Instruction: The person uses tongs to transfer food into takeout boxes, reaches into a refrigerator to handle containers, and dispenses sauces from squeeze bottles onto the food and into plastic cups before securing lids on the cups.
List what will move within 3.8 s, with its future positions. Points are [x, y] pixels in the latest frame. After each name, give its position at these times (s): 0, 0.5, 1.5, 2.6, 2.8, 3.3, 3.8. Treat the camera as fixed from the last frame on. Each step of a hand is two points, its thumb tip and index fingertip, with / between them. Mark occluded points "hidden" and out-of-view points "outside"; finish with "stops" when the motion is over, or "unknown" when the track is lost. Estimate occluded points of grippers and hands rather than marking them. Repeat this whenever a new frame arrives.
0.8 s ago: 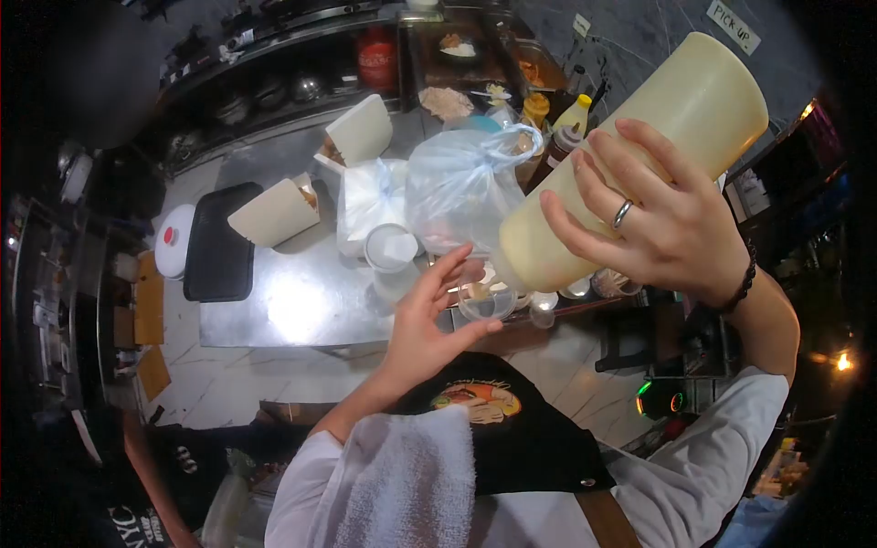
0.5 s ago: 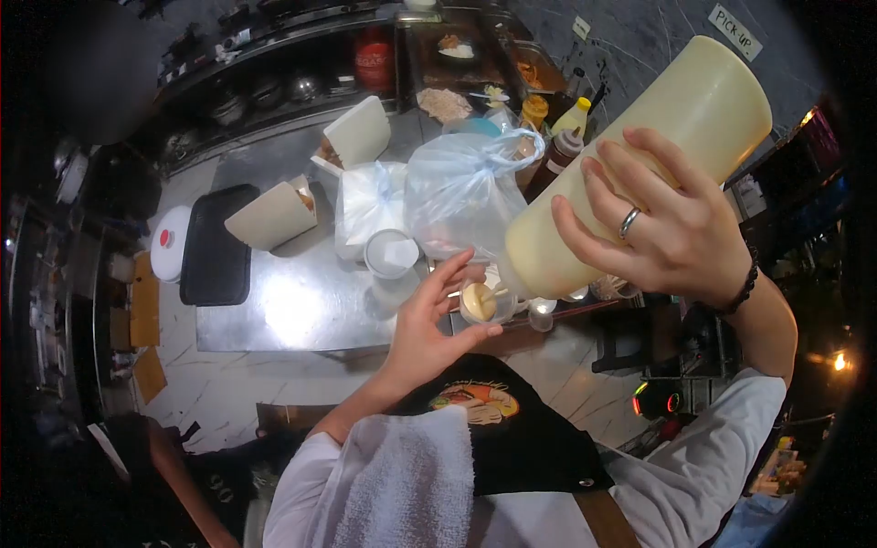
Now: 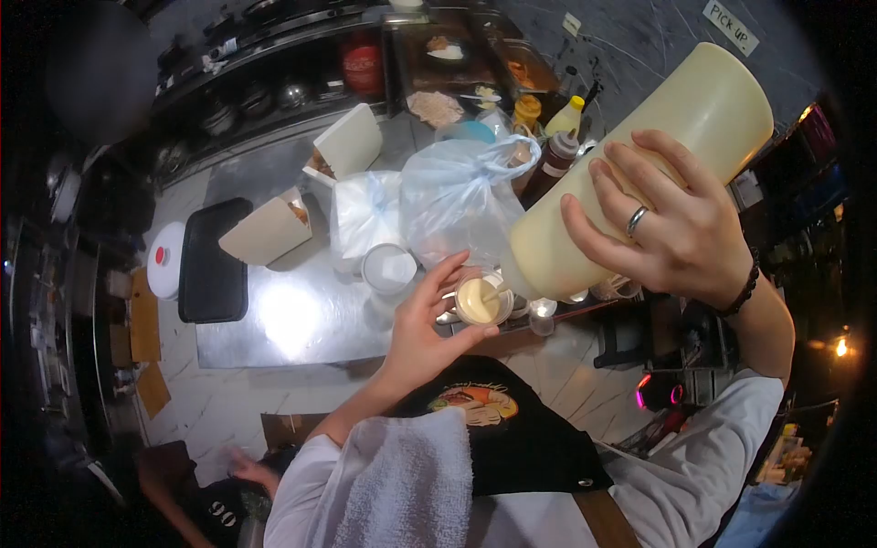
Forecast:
large pale yellow squeeze bottle: [640, 175] [648, 182] [586, 134] [533, 198] stops
small clear plastic sauce cup: [480, 300] [488, 286] [469, 290] [363, 329] [363, 331] [355, 325] [352, 318]
small clear plastic lid: [388, 269] [388, 269] [388, 269] [388, 269] [388, 269] [321, 314] [324, 301]
left hand: [496, 332]/[465, 253] [499, 323]/[472, 240] [488, 321]/[433, 244] [376, 337]/[332, 313] [374, 339]/[332, 311] [365, 334]/[346, 310] [352, 325]/[347, 310]
right hand: [624, 221]/[582, 204] [646, 214]/[615, 182] [565, 156]/[604, 115] [382, 357]/[375, 318] [361, 312]/[377, 285] [379, 334]/[355, 320] [379, 340]/[352, 318]

